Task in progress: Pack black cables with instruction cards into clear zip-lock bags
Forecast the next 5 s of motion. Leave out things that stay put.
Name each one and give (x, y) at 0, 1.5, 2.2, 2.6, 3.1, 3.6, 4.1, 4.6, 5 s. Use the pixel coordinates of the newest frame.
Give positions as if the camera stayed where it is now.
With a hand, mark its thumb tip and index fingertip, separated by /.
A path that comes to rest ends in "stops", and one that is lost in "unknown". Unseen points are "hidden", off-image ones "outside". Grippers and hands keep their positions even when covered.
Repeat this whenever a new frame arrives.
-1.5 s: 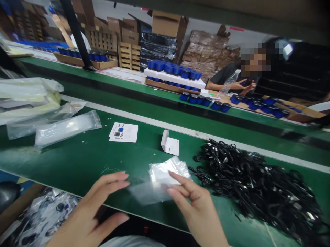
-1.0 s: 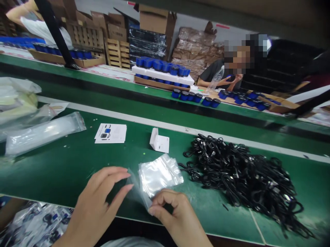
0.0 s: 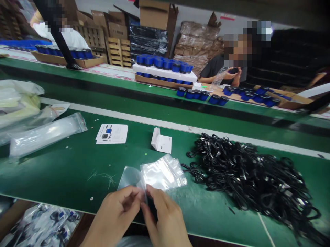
clear zip-lock bag: (131, 181) (124, 180) (119, 161) (130, 166) (139, 172) (139, 181) (138, 175) stops
folded white instruction card: hidden (161, 140) (128, 201) (142, 199) (146, 183) (138, 181) (137, 176) stops
coiled black cable: hidden hidden hidden hidden hidden hidden (197, 160) (153, 192) (155, 193)
left hand: (143, 195)/(142, 204) (137, 182)/(136, 197) (119, 167)/(122, 176) (129, 175)/(127, 189) (142, 193)/(144, 202) (148, 201)/(149, 212) (152, 186)/(147, 200) (149, 189)/(150, 196) (145, 191)/(148, 200)
right hand: (148, 201)/(143, 189) (164, 135)/(164, 141) (116, 221)/(133, 189) (154, 207)/(144, 197) (154, 204)/(146, 197) (156, 199)/(149, 191) (196, 162)/(194, 163) (159, 198)/(147, 193) (159, 211)/(148, 192)

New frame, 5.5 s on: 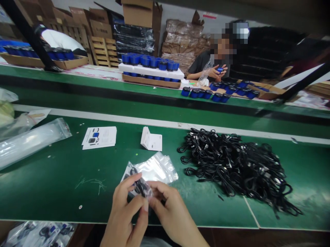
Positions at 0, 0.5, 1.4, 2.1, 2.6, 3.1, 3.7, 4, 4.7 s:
clear zip-lock bag: (136, 182) (142, 199) (145, 224) (151, 214) (156, 211) (150, 217) (147, 220) (144, 212) (146, 215)
folded white instruction card: (134, 180) (140, 199) (139, 235) (152, 219) (158, 216) (151, 223) (146, 224) (143, 216) (141, 223)
coiled black cable: (138, 185) (138, 199) (144, 216) (145, 213) (151, 213) (145, 215) (143, 211) (144, 206) (139, 215)
left hand: (142, 204)/(148, 211) (143, 205)/(145, 178) (144, 198)/(133, 222) (142, 190)/(145, 199) (141, 192)/(141, 205) (149, 200)/(150, 196) (146, 197)/(151, 204) (142, 198)/(148, 196) (146, 197)/(141, 217)
right hand: (150, 197)/(142, 186) (158, 199)/(154, 208) (156, 217)/(160, 215) (157, 195)/(159, 206) (155, 195)/(159, 203) (155, 191)/(153, 202) (160, 192)/(155, 187) (158, 192)/(157, 194) (153, 209)/(148, 210)

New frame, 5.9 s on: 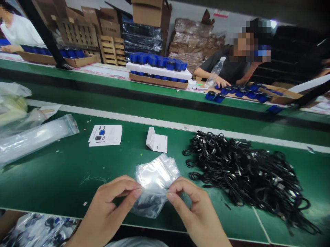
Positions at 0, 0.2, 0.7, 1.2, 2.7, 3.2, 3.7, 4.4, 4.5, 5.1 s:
clear zip-lock bag: (151, 203) (149, 202) (150, 201) (152, 206) (108, 235) hidden hidden hidden hidden hidden
folded white instruction card: (150, 207) (148, 204) (149, 205) (150, 219) (104, 240) hidden hidden hidden hidden hidden
coiled black cable: (148, 204) (146, 202) (146, 202) (150, 213) (102, 240) hidden hidden hidden hidden hidden
clear zip-lock bag: hidden hidden hidden hidden hidden hidden (153, 178) (155, 177) (148, 182) (143, 172)
left hand: (139, 189)/(143, 196) (139, 185)/(140, 193) (144, 182)/(144, 187) (150, 197)/(151, 200) (112, 208)/(111, 222) unknown
right hand: (169, 191)/(171, 204) (167, 189)/(166, 199) (161, 186)/(161, 193) (156, 194)/(149, 206) (141, 222)/(141, 209) unknown

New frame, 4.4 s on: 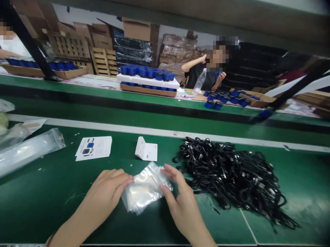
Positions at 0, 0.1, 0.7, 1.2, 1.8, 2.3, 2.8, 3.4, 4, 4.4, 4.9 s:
clear zip-lock bag: (144, 188) (137, 194) (132, 184) (121, 191) (121, 188) (120, 188) (118, 181) (100, 169) (113, 175) (126, 182) (128, 180)
folded white instruction card: hidden hidden hidden hidden (143, 150) (145, 149) (150, 168) (117, 214) (135, 203) (133, 192) (127, 181)
left hand: (130, 179)/(133, 188) (128, 181)/(129, 192) (137, 202)/(139, 210) (135, 198)/(135, 212) (130, 198)/(128, 215) (130, 195)/(127, 215) (121, 182)/(126, 194) (101, 174)/(105, 187) (118, 189)/(120, 199) (134, 207)/(137, 211) (137, 200)/(138, 202)
right hand: (165, 186)/(164, 169) (161, 188)/(159, 172) (137, 203)/(139, 194) (143, 201)/(136, 204) (139, 150)/(144, 153) (142, 144)/(142, 147) (152, 164)/(156, 174) outside/(122, 204) (144, 213)/(134, 213) (147, 207)/(138, 216) (182, 176)/(175, 173)

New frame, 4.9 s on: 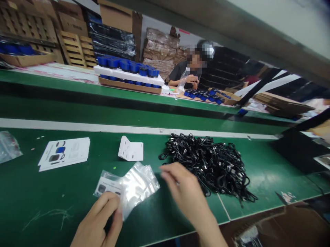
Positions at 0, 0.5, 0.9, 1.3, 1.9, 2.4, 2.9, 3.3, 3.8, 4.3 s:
clear zip-lock bag: (110, 187) (114, 185) (113, 184) (109, 186) (114, 191) (120, 219) (121, 226) (125, 226) (127, 228) (129, 225)
folded white instruction card: (109, 187) (113, 186) (112, 186) (106, 187) (111, 189) (117, 220) (120, 231) (124, 231) (127, 233) (129, 240)
coiled black cable: hidden (181, 158) (139, 202) (133, 201) (119, 198) (115, 220) (116, 224) (122, 227) (123, 228) (128, 228)
left hand: (122, 207)/(123, 208) (125, 201)/(122, 216) (124, 197)/(122, 212) (121, 202)/(122, 207) (119, 217)/(124, 219) (124, 225)/(123, 209) (127, 212)/(119, 227) (119, 209)/(122, 208) (117, 209)/(115, 222) (125, 210)/(126, 207)
right hand: (168, 174)/(162, 171) (181, 158)/(181, 153) (152, 199)/(152, 194) (148, 210)/(144, 214) (126, 212)/(127, 214) (132, 218)/(121, 240) (140, 218)/(132, 226) (145, 206)/(141, 196) (147, 200)/(145, 210) (135, 215)/(132, 208)

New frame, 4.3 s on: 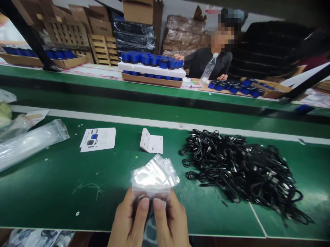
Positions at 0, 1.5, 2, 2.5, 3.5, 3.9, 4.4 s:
clear zip-lock bag: hidden (152, 177) (153, 176) (151, 178) (141, 175) (128, 172) (135, 179)
right hand: (156, 202)/(153, 195) (147, 192)/(143, 192) (168, 165)/(170, 176) (172, 171)/(170, 177) (159, 183)/(157, 166) (154, 184)/(156, 166) (152, 194)/(157, 183)

